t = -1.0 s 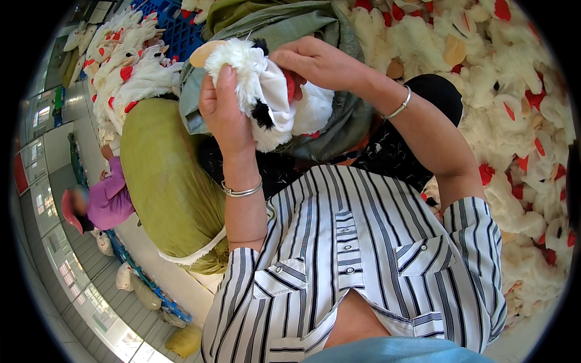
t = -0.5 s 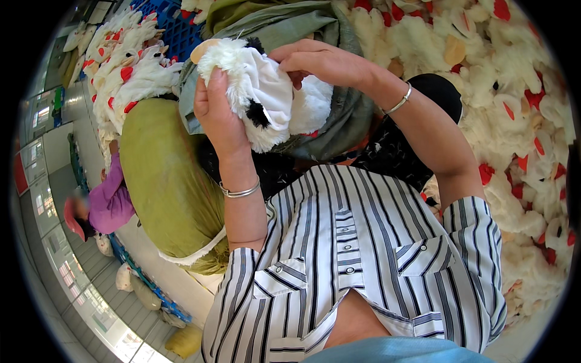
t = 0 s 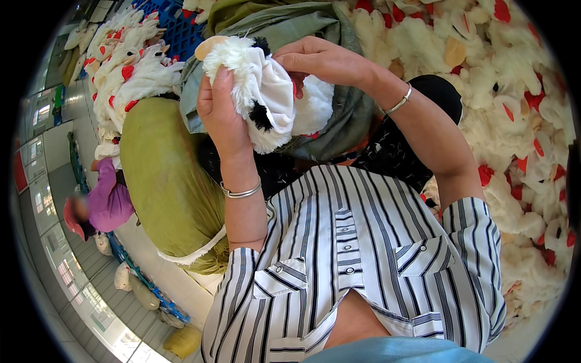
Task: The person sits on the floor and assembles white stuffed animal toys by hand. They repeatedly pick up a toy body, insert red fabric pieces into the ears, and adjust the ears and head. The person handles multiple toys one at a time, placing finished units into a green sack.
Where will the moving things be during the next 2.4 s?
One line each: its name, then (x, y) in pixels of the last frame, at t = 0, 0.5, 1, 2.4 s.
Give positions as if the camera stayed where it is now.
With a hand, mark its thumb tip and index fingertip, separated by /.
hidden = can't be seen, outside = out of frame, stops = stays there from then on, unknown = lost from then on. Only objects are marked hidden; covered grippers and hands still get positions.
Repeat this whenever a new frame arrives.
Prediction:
white plush toy skin: (256, 91) (262, 91) (294, 50) (293, 52)
left hand: (221, 70)/(229, 55) (229, 65)/(239, 53) (302, 87)/(290, 73) (292, 75)/(288, 61)
right hand: (276, 64)/(270, 80) (285, 102)/(288, 110) outside/(313, 7) (305, 16)/(291, 17)

